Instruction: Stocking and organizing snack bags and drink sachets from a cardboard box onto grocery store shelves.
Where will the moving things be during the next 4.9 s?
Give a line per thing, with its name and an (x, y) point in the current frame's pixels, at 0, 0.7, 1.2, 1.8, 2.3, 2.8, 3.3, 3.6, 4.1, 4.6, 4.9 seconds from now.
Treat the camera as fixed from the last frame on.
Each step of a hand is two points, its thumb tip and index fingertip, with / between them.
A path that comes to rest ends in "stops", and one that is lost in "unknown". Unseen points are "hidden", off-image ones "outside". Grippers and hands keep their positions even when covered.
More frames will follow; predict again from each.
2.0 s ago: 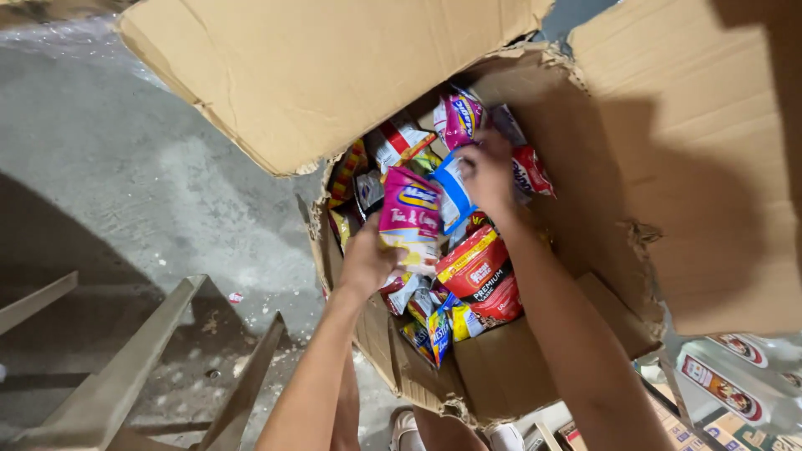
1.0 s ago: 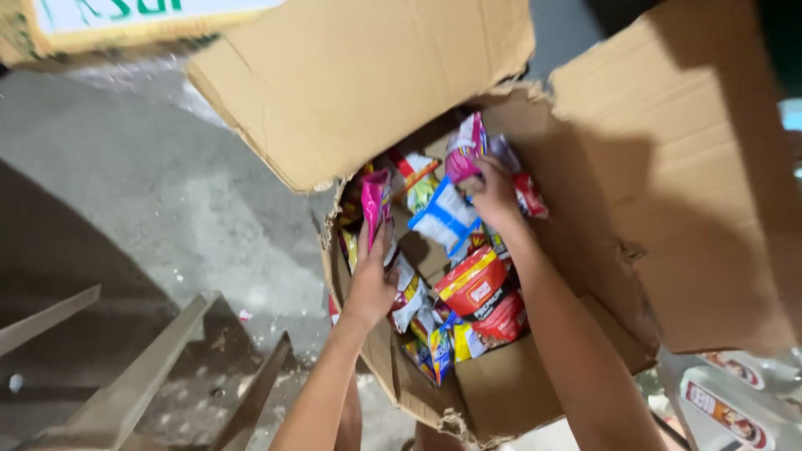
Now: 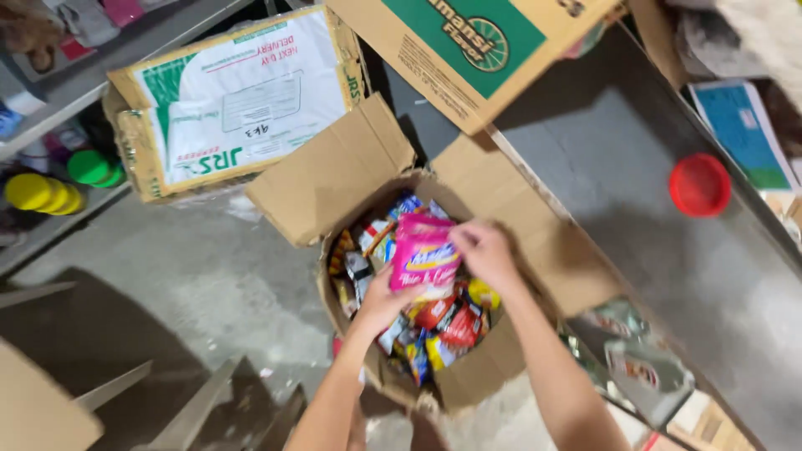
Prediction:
magenta Magic Chips bag: (420, 225) (481, 262) (658, 301) outside hidden hidden hidden hidden hidden hidden hidden
magenta Magic Chips bag: (424, 259) (460, 312) (591, 353) outside hidden hidden hidden hidden hidden hidden hidden
left hand: (421, 286)/(412, 261) (434, 321)/(425, 284) (556, 344)/(541, 277) outside unknown
right hand: (454, 235)/(453, 233) (476, 331)/(528, 278) (624, 392)/(720, 336) outside unknown

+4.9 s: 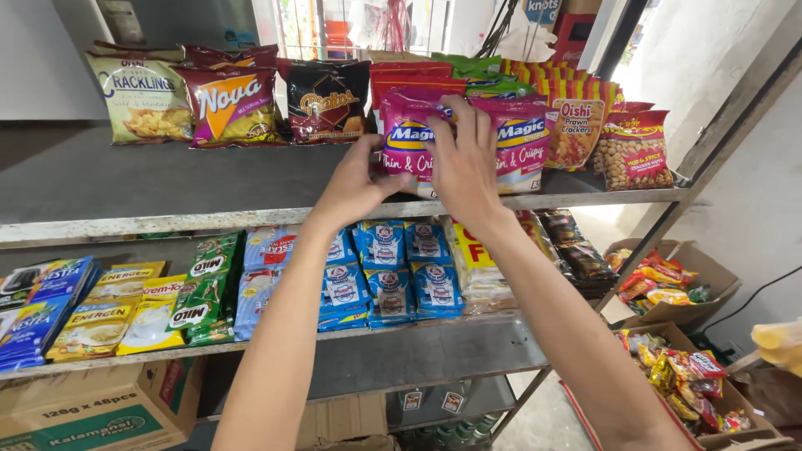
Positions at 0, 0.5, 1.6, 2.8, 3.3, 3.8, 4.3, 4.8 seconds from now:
magenta Magic Chips bag: (411, 100) (429, 100) (429, 100) hidden hidden hidden hidden hidden
magenta Magic Chips bag: (416, 144) (435, 150) (422, 152) hidden hidden hidden hidden hidden
left hand: (407, 177)/(387, 139) (427, 180)/(389, 143) (440, 159)/(377, 139) (290, 434)/(292, 416) outside outside outside outside
right hand: (431, 146)/(431, 119) (470, 184)/(491, 154) (510, 178)/(538, 148) outside/(307, 415) outside outside outside outside

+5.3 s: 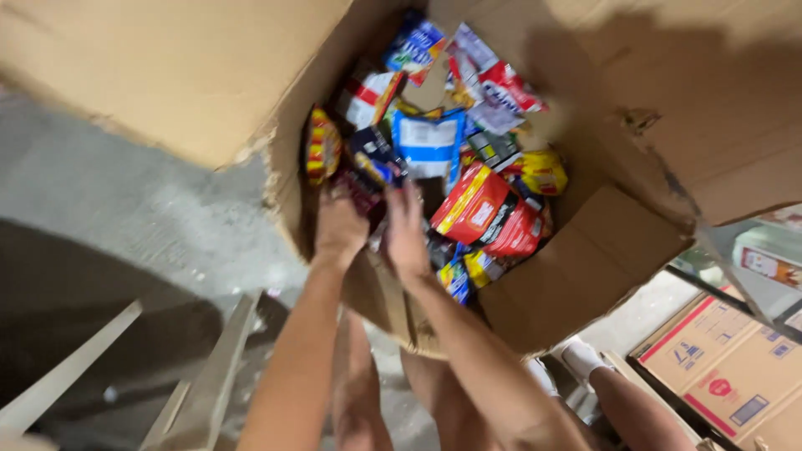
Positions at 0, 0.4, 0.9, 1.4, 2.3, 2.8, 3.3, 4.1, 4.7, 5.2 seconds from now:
striped Oishi prawn crackers bag: (322, 145) (322, 145) (322, 140) (362, 113) (421, 233) (464, 308) outside hidden hidden hidden
left hand: (354, 211)/(342, 182) (352, 213)/(337, 185) (330, 188)/(318, 162) (340, 185)/(345, 154) (417, 245)/(389, 219) (472, 253)/(428, 273) outside/(734, 282) unknown
right hand: (394, 228)/(389, 192) (402, 217)/(405, 193) (406, 236)/(401, 224) (398, 195)/(429, 143) (440, 230)/(434, 213) (512, 294)/(490, 268) unknown

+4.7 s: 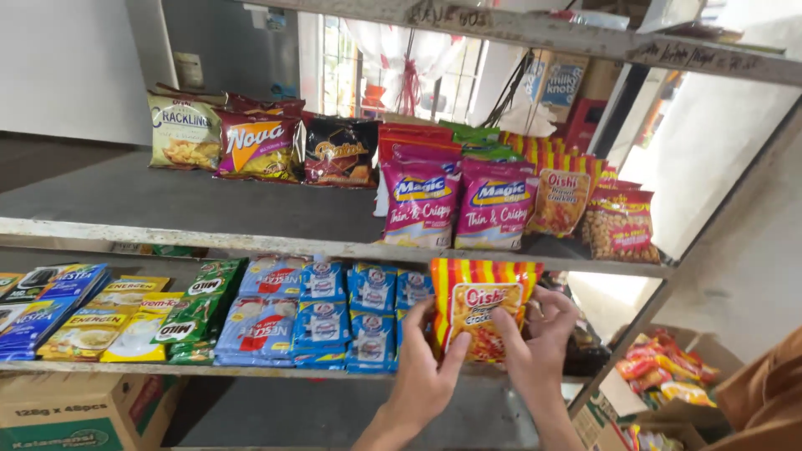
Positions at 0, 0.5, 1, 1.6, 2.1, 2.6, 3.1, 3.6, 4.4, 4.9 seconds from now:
striped Oishi prawn crackers bag: (482, 309) (602, 214) (597, 205) (591, 202) (588, 205) hidden hidden hidden hidden hidden
left hand: (463, 335)/(430, 298) (581, 245)/(554, 204) (576, 242)/(574, 201) (581, 260)/(566, 203) (570, 289)/(569, 232) (336, 434)/(303, 391) outside outside outside outside
right hand: (497, 311)/(535, 289) (613, 224)/(635, 219) (602, 208)/(625, 197) (581, 210)/(607, 190) (575, 248)/(594, 232) (338, 423)/(335, 406) outside outside outside outside

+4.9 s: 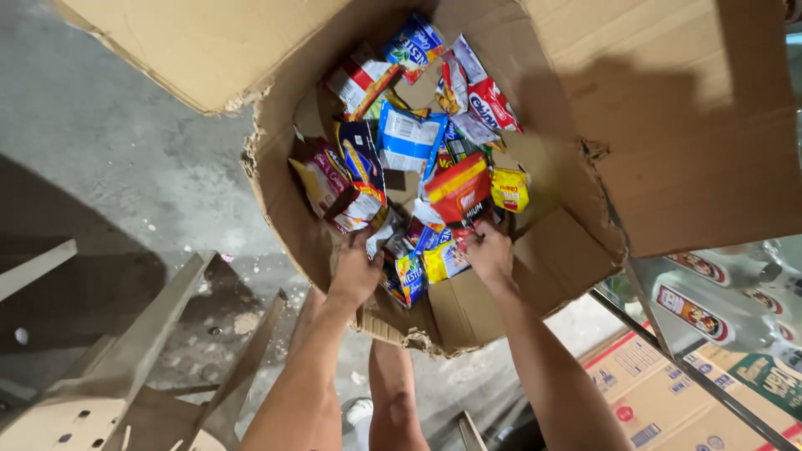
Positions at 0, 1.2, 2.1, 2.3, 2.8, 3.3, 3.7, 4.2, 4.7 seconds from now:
blue Nestea lemon sachet strip: (409, 276) (407, 269) (400, 229) (395, 239) (410, 232) (435, 231) (419, 194) (446, 230) (409, 218)
red Great Taste coffee pouch: (461, 197) (366, 121) (356, 126) stops
left hand: (380, 254)/(370, 229) (332, 193)/(317, 151) (354, 200)/(384, 194) (365, 202)/(374, 194) (392, 235)/(394, 223) (416, 246)/(411, 206) (416, 256)/(412, 248) (391, 247)/(350, 227) (386, 205)/(413, 191)
right hand: (470, 232)/(473, 229) (424, 277)/(398, 245) (431, 255)/(434, 240) (419, 299)/(414, 274) (419, 281)/(430, 244) (445, 226)/(439, 202) (445, 251)/(460, 211) (473, 246)/(479, 255) (426, 309)/(427, 272)

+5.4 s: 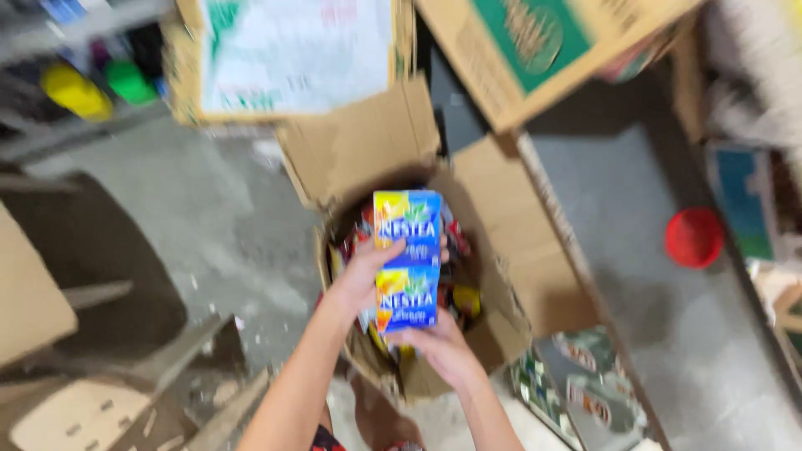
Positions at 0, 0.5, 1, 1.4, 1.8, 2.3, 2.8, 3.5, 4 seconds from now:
blue Nestea lemon sachet strip: (407, 261) (439, 280) (490, 180) (547, 169) (553, 235) (564, 129) outside outside outside
left hand: (405, 244)/(427, 223) (446, 246)/(449, 192) (436, 215)/(478, 162) (435, 175)/(490, 164) (459, 231)/(497, 222) (464, 151)/(495, 136) outside outside outside
right hand: (404, 333)/(401, 305) (493, 290)/(505, 236) (565, 144)/(577, 128) (651, 151)/(664, 145) (670, 233)/(669, 219) (695, 139)/(763, 90) outside outside outside

